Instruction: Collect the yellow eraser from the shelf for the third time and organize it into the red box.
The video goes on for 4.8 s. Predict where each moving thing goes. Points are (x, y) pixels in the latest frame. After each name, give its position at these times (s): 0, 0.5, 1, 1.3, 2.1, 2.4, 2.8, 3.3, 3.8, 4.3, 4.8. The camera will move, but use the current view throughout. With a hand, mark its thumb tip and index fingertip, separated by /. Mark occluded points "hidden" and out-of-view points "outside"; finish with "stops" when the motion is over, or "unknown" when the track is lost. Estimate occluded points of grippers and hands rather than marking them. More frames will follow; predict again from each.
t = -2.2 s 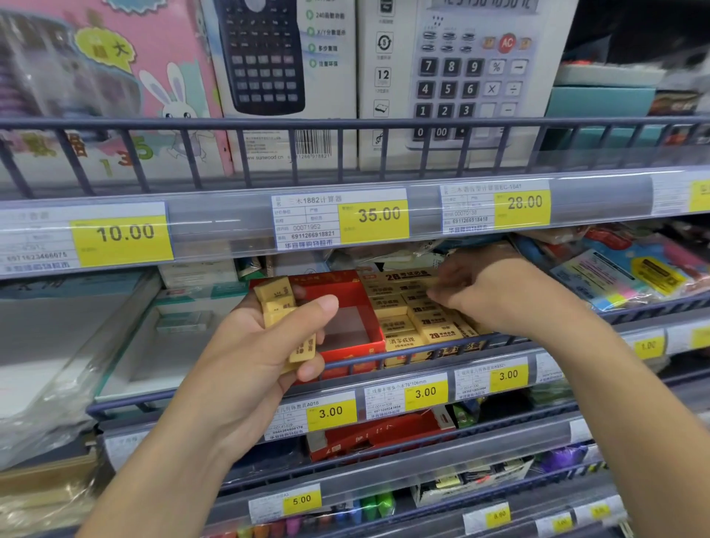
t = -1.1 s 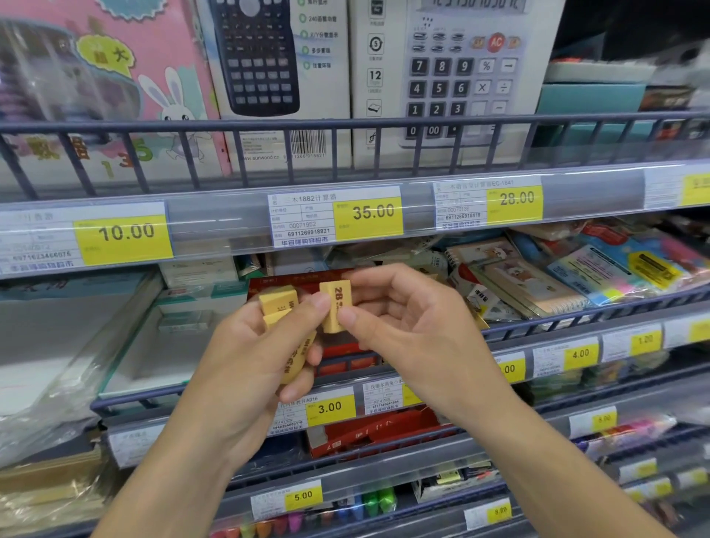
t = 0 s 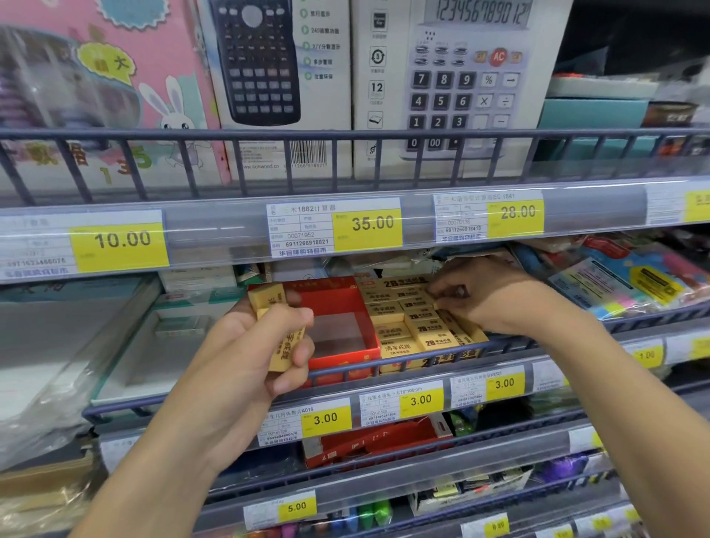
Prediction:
yellow eraser: (285, 344) (309, 332) (323, 339) (319, 327) (339, 323) (419, 278) (394, 318) (388, 321) (390, 325) (392, 329) (394, 334)
yellow eraser: (267, 298) (281, 299) (291, 309) (267, 311) (278, 329) (259, 315) (278, 326) (292, 323) (314, 333) (329, 322) (441, 291)
yellow eraser: hidden hidden hidden hidden hidden (256, 300) (257, 298) (263, 304) (280, 315) (277, 321) (283, 312)
left hand: (315, 320)/(308, 319) (318, 297)/(342, 323) (321, 284)/(350, 330) (298, 288)/(329, 329) (317, 321)/(320, 338) (302, 304)/(283, 343) (289, 304)/(304, 320) (292, 299)/(310, 309) (307, 301)/(339, 323) (304, 312)/(326, 327) (304, 311)/(312, 340)
right hand: (438, 297)/(427, 290) (441, 296)/(425, 288) (340, 332)/(330, 315) (339, 321)/(333, 306) (339, 345)/(330, 296) (421, 288)/(412, 267) (399, 325)/(388, 307) (390, 330)/(381, 320) (324, 333)/(313, 309) (339, 331)/(330, 295) (447, 292)/(449, 289)

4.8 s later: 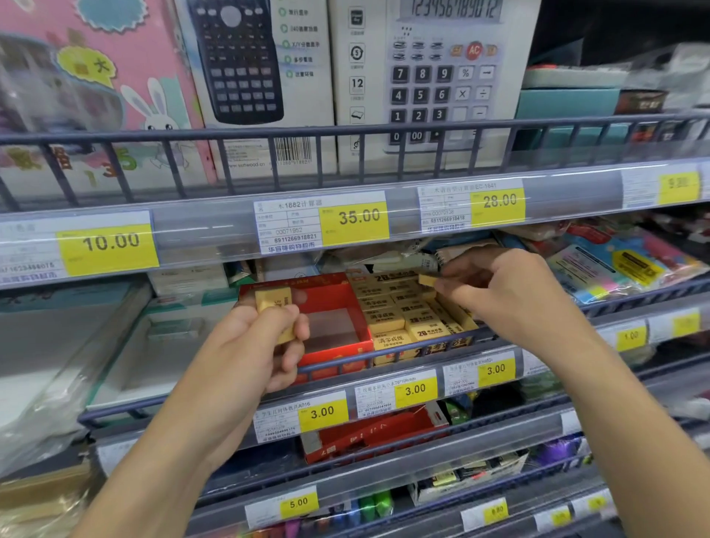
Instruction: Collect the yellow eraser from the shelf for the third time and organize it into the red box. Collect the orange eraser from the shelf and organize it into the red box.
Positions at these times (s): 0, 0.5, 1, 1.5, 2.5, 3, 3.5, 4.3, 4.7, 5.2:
yellow eraser: (275, 308) (275, 308) (299, 310) (331, 320) (403, 304) (389, 335) (377, 344) hidden hidden hidden
left hand: (296, 307)/(305, 335) (295, 309)/(305, 335) (316, 310)/(327, 324) (325, 317)/(328, 310) (338, 368)/(329, 352) (333, 367)/(326, 360) (287, 358)/(294, 346) outside outside outside
right hand: (436, 282)/(438, 280) (443, 306)/(434, 300) (423, 289)/(417, 281) (351, 307)/(335, 286) (413, 306)/(398, 295) (394, 336)/(389, 331) (388, 335)/(374, 311) outside outside outside

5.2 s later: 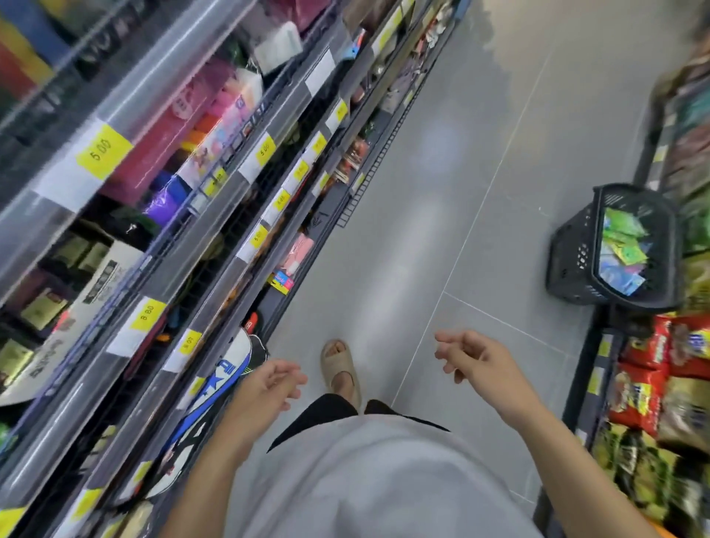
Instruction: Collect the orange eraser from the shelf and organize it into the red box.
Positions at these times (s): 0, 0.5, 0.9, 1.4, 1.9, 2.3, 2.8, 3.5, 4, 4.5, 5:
left hand: (297, 376)/(299, 370) (366, 186)/(362, 192) (364, 79)/(370, 70) outside outside outside outside outside outside outside outside
right hand: (445, 349)/(437, 342) (492, 230)/(485, 226) (471, 56)/(462, 56) outside outside outside outside outside outside outside outside

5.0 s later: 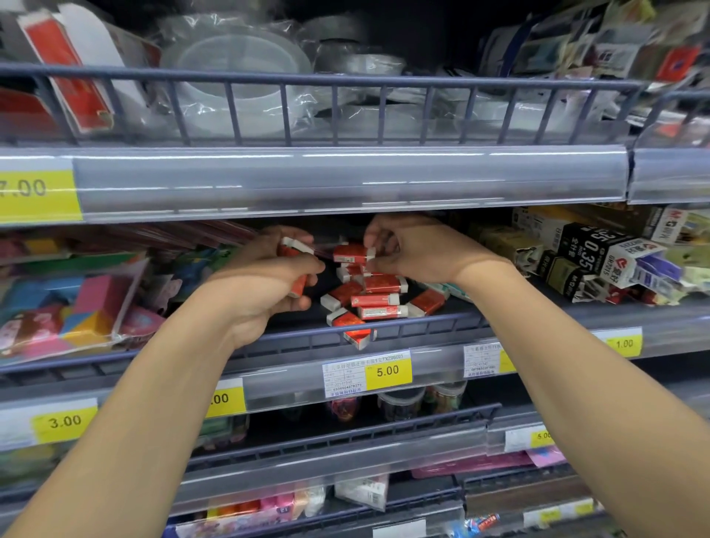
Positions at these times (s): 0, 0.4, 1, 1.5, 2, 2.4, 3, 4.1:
orange eraser with white end: (294, 253) (308, 258) (302, 254) (301, 247) (296, 255) (288, 255) (301, 259) (231, 283)
orange eraser with white end: (300, 282) (311, 293) (308, 287) (309, 281) hidden hidden hidden hidden
orange eraser with white end: (354, 254) (344, 282) (324, 257) (318, 246) (319, 255) (311, 253) hidden hidden
orange eraser with white end: hidden hidden (377, 265) (350, 268) (329, 268) (322, 266) hidden hidden
orange eraser with white end: (375, 300) (375, 300) (375, 300) (375, 300) (375, 300) (372, 299) (338, 274) (283, 286)
orange eraser with white end: (382, 313) (382, 313) (382, 313) (382, 313) (382, 313) (382, 313) (382, 313) (368, 276)
left hand: (322, 261)/(317, 238) (343, 260)/(335, 238) (333, 268)/(329, 244) (329, 258)/(328, 240) (340, 270)/(327, 242) (334, 260)/(321, 234) (349, 280)/(333, 246) (313, 281)/(290, 246)
right hand: (367, 266)/(364, 250) (358, 282)/(339, 264) (386, 268)/(379, 248) (356, 266)/(350, 242) (360, 257)/(352, 238) (379, 296)/(373, 289) (332, 259)/(340, 250) (374, 276)/(364, 267)

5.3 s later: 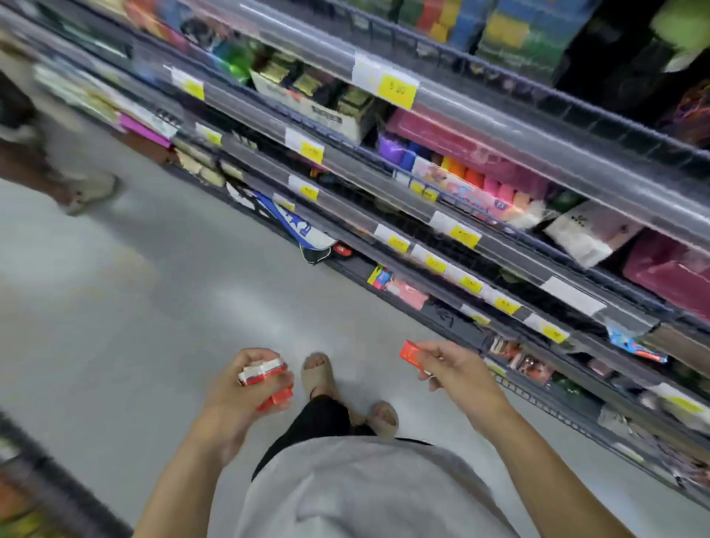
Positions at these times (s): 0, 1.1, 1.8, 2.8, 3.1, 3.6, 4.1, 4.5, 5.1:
orange eraser with white end: (254, 378) (0, 203) outside outside outside outside outside outside outside
orange eraser with white end: (276, 383) (28, 206) outside outside outside outside outside outside outside
orange eraser with white end: (415, 356) (138, 162) outside outside outside outside outside outside outside
left hand: (296, 377)/(281, 363) (38, 197)/(31, 191) outside outside outside outside outside outside outside
right hand: (415, 353)/(410, 352) (129, 155)/(139, 161) outside outside outside outside outside outside outside

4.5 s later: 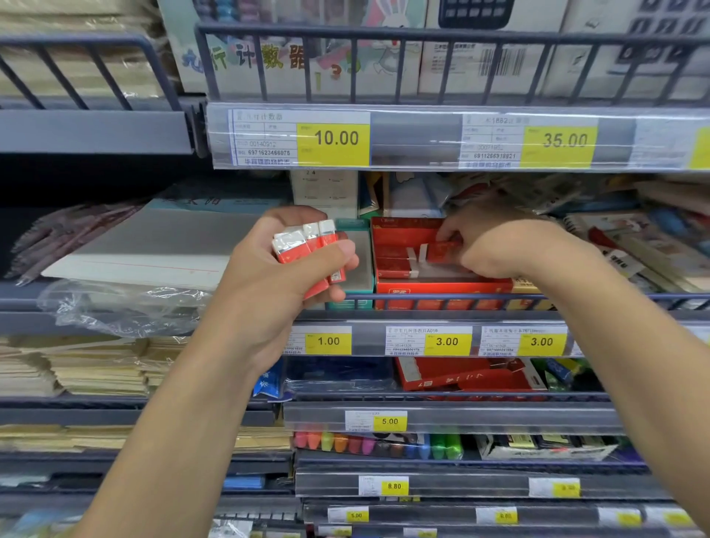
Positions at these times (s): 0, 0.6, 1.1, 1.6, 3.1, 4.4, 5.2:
orange eraser with white end: (292, 249) (303, 249) (324, 249) (316, 248) (319, 249) (311, 248) (317, 249)
orange eraser with white end: (313, 237) (325, 240) (347, 237) (344, 233) (340, 236) (341, 236) (351, 240)
orange eraser with white end: (328, 234) (340, 236) (364, 250) (379, 232) (396, 268) hidden hidden
orange eraser with white end: hidden hidden hidden hidden (362, 256) (405, 265) (395, 277)
left hand: (354, 247)/(326, 222) (361, 251)/(337, 223) (380, 240)/(359, 229) (366, 232)/(353, 231) (367, 249)/(365, 235) (358, 246)/(356, 237) (367, 250)/(370, 253)
right hand: (442, 251)/(433, 242) (441, 257)/(439, 255) (375, 271)/(367, 239) (375, 248)/(378, 208) (411, 275)/(412, 259) (408, 271)/(418, 249) (398, 287)/(406, 269)

